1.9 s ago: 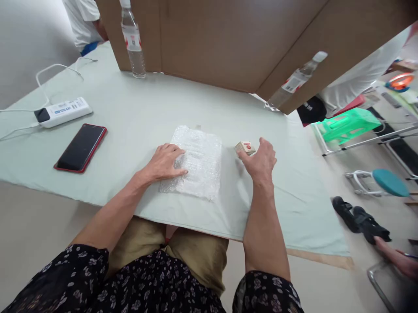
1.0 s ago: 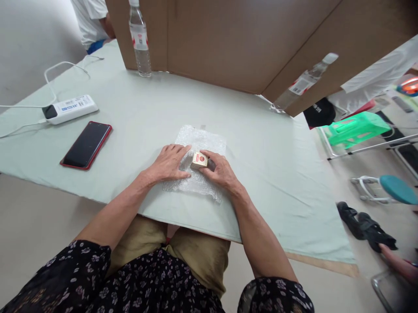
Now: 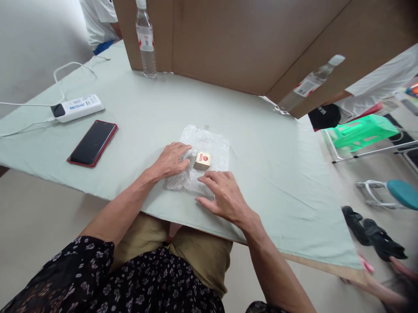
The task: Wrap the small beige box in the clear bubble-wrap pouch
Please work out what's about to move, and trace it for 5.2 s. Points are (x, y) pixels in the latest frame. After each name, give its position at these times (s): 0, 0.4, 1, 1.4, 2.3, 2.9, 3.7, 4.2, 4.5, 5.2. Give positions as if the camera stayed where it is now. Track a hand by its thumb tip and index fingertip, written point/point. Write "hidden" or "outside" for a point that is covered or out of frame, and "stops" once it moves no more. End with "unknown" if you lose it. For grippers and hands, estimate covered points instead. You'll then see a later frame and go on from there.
small beige box: (202, 161) (202, 161) (204, 162) (200, 170) (201, 169) (196, 167) (192, 168) (194, 168) (198, 169) (208, 171)
clear bubble-wrap pouch: (201, 160) (204, 153) (207, 152) (205, 156) (204, 155) (203, 155) (202, 156) (205, 156) (209, 158) (213, 159)
left hand: (187, 160)/(193, 149) (200, 164)/(197, 159) (200, 155)/(195, 156) (197, 161)/(194, 161) (198, 161)/(194, 161) (187, 161)/(188, 153) (188, 161)/(179, 159) (189, 165)/(186, 161) (199, 165)/(197, 164) (200, 168)/(206, 166)
right hand: (198, 195)/(198, 182) (212, 167)/(209, 169) (209, 159)/(211, 161) (208, 164)/(209, 168) (209, 166)/(209, 169) (199, 171)/(201, 165) (199, 170)/(198, 164) (198, 170)/(198, 164) (200, 170)/(200, 165) (218, 164)/(216, 165)

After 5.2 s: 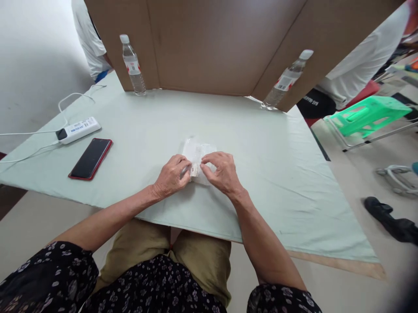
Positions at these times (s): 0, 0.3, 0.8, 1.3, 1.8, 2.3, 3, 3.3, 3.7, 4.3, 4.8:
clear bubble-wrap pouch: (199, 160) (199, 162) (198, 163) (196, 162) (191, 159) (190, 159) (191, 161) stops
left hand: (187, 170)/(192, 167) (188, 169)/(192, 166) (190, 169)/(191, 168) (190, 170)/(192, 169) (189, 172)/(193, 169) (192, 165)/(186, 167) (189, 171)/(192, 163) (188, 171)/(193, 159) (188, 172)/(197, 156) (188, 172)/(194, 166) (188, 169)/(186, 162)
right hand: (202, 164)/(201, 165) (214, 163)/(216, 165) (203, 169)/(213, 156) (201, 165)/(211, 149) (191, 167)/(196, 153) (192, 177)/(187, 152) (204, 160)/(207, 151) (200, 159)/(202, 157) (195, 155)/(196, 156) (189, 149)/(195, 152) (190, 154)/(189, 157)

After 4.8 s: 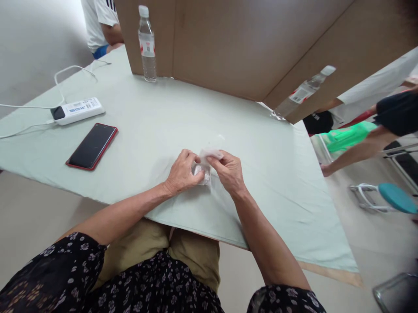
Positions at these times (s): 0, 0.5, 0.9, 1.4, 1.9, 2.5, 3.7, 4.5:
small beige box: (201, 175) (204, 177) (204, 180) (206, 178) (205, 176) (205, 176) (204, 186) (205, 183)
clear bubble-wrap pouch: (205, 165) (206, 178) (206, 180) (207, 178) (205, 176) (204, 176) (205, 185) (205, 182)
left hand: (200, 171)/(199, 163) (205, 176)/(199, 170) (202, 186)/(204, 174) (202, 179)/(201, 170) (201, 173)/(198, 172) (207, 175)/(206, 171) (206, 183)/(204, 183) (205, 181)/(206, 180)
right hand: (208, 157)/(206, 159) (207, 177)/(201, 175) (207, 179)/(200, 178) (203, 183)/(200, 171) (199, 186)/(200, 169) (203, 179)/(204, 168) (210, 170)/(207, 173) (212, 168)/(210, 173)

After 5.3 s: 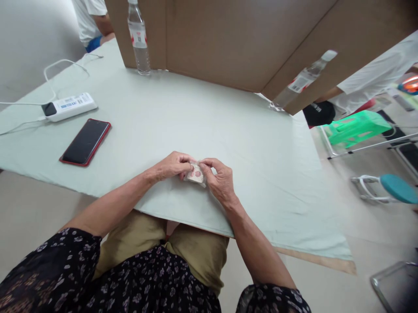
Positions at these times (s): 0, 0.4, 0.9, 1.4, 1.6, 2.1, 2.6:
left hand: (192, 169)/(199, 169) (191, 167)/(198, 167) (192, 167)/(197, 167) (192, 162)/(194, 155) (184, 149)/(185, 145) (193, 158)/(190, 154) (190, 157)/(192, 157)
right hand: (202, 164)/(198, 165) (194, 175)/(191, 170) (193, 177)/(194, 167) (195, 172)/(201, 152) (209, 165)/(217, 147) (192, 175)/(198, 153) (193, 174)/(196, 154)

